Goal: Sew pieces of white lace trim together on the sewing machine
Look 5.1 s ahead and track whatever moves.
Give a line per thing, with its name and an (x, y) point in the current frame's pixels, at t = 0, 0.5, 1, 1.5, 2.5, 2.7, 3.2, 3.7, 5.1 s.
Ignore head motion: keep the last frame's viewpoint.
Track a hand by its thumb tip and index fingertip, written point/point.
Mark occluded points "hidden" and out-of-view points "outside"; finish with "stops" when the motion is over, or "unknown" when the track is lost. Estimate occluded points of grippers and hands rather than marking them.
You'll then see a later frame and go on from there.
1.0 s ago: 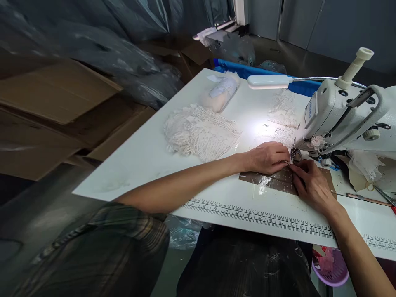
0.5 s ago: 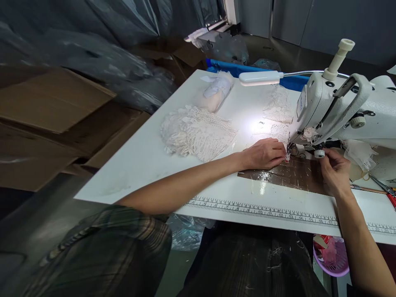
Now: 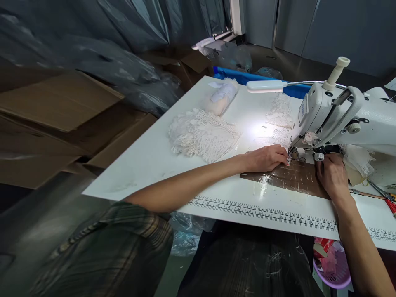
left hand: (283, 159)/(286, 166) (288, 158)/(288, 149) (283, 155)/(289, 146) (280, 155)/(288, 144) (285, 152)/(285, 153) (285, 155)/(284, 155) (284, 176)/(281, 176) (284, 156)/(283, 159) (282, 163)/(283, 164)
right hand: (318, 159)/(317, 163) (299, 161)/(303, 170) (289, 159)/(295, 162) (287, 157)/(293, 161) (312, 161)/(313, 156) (307, 161)/(304, 159) (304, 163)/(299, 163) (300, 165)/(296, 164) (293, 169)/(285, 162)

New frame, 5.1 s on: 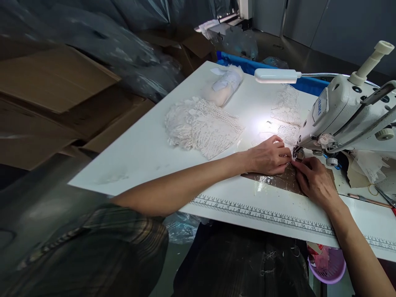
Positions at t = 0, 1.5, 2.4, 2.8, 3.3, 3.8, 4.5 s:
white lace piece: hidden hidden hidden hidden (226, 129) (256, 169) (281, 174)
left hand: (287, 163)/(287, 164) (287, 160)/(291, 154) (297, 123)/(298, 119) (248, 151)/(248, 144) (231, 141)/(228, 147) (256, 146)/(252, 150) (283, 150)/(286, 147)
right hand: (298, 170)/(290, 162) (310, 162)/(309, 159) (305, 165)/(301, 161) (303, 167)/(302, 162) (304, 166)/(303, 161) (305, 166)/(302, 160) (292, 174)/(289, 174)

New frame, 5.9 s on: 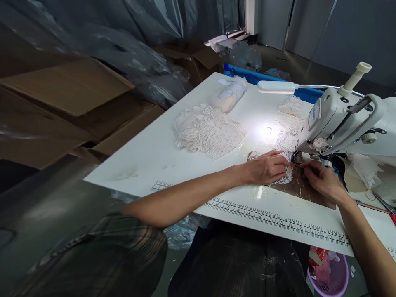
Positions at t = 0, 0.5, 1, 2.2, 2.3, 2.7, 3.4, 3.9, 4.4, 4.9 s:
white lace piece: (276, 169) (278, 168) (277, 168) (276, 167) (276, 167) (276, 166) (277, 162) (278, 161) stops
left hand: (286, 172)/(284, 174) (286, 169)/(283, 173) (286, 171)/(285, 173) (284, 171)/(287, 166) (284, 171)/(287, 166) (284, 172)/(287, 166) (288, 168)/(288, 164) (287, 167)/(290, 164) stops
right hand: (304, 169)/(297, 169) (296, 175)/(287, 165) (302, 173)/(291, 165) (297, 182)/(284, 175) (296, 182)/(284, 175) (296, 182)/(285, 175) (295, 180)/(286, 172) stops

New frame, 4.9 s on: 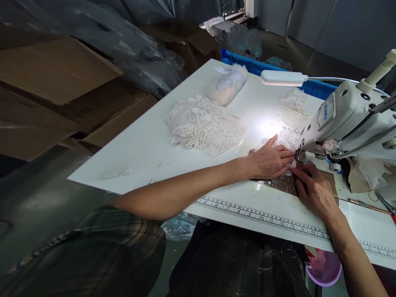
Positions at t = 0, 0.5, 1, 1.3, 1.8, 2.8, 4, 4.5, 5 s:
white lace piece: (280, 157) (281, 154) (281, 150) (282, 149) (284, 145) (284, 147) (284, 134) stops
left hand: (289, 167)/(294, 162) (292, 161)/(295, 155) (292, 155)/(294, 149) (293, 161)/(291, 163) (293, 159)/(291, 162) (284, 163)/(287, 170) (295, 158)/(296, 148) (293, 156)/(295, 146) (293, 156)/(297, 146)
right hand: (298, 177)/(289, 169) (299, 176)/(291, 164) (311, 170)/(306, 160) (310, 166)/(308, 166) (311, 165)/(306, 165) (326, 160)/(325, 154) (301, 164)/(305, 169) (296, 158)/(302, 161) (296, 156)/(299, 151)

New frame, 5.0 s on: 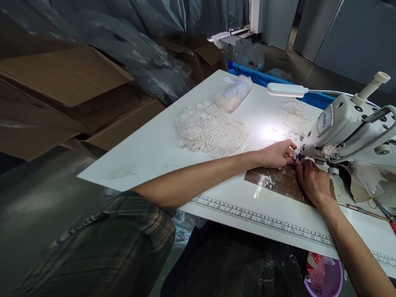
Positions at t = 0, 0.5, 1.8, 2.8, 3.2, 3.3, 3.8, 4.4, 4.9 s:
left hand: (293, 161)/(297, 152) (291, 168)/(298, 158) (294, 161)/(287, 166) (290, 166)/(288, 169) (288, 168)/(287, 170) (288, 169)/(286, 170) (289, 170)/(287, 170) (287, 171)/(290, 164) (289, 170)/(292, 162)
right hand: (296, 161)/(299, 157) (297, 182)/(296, 182) (309, 171)/(302, 169) (304, 173)/(294, 168) (306, 174)/(296, 168) (303, 175)/(293, 170) (298, 178)/(292, 168) (314, 167)/(306, 173) (314, 171)/(312, 170)

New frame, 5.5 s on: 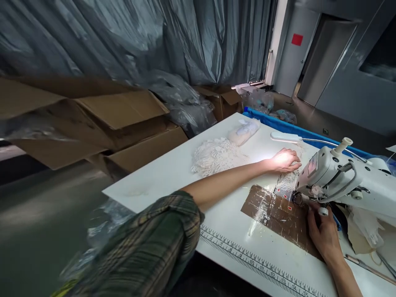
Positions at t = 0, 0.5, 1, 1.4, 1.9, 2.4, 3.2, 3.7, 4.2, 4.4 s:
white lace piece: hidden hidden hidden (237, 167) (260, 214) (276, 234) (270, 217) (267, 217) (267, 216) (270, 204)
left hand: (297, 165)/(295, 167) (273, 160)/(279, 151) (231, 180)/(229, 177) (237, 174)/(235, 179) (262, 192)/(259, 193) (283, 230)/(285, 231) (285, 207)/(288, 209) (289, 207)/(286, 209) (287, 198)/(279, 202) (289, 193)/(288, 190)
right hand: (310, 210)/(307, 206) (308, 211)/(305, 205) (278, 246)/(273, 240) (286, 238)/(282, 248) (298, 226)/(293, 237) (299, 230)/(289, 209) (307, 209)/(303, 206) (287, 217)/(287, 211) (281, 216)/(283, 224) (282, 212)/(287, 210)

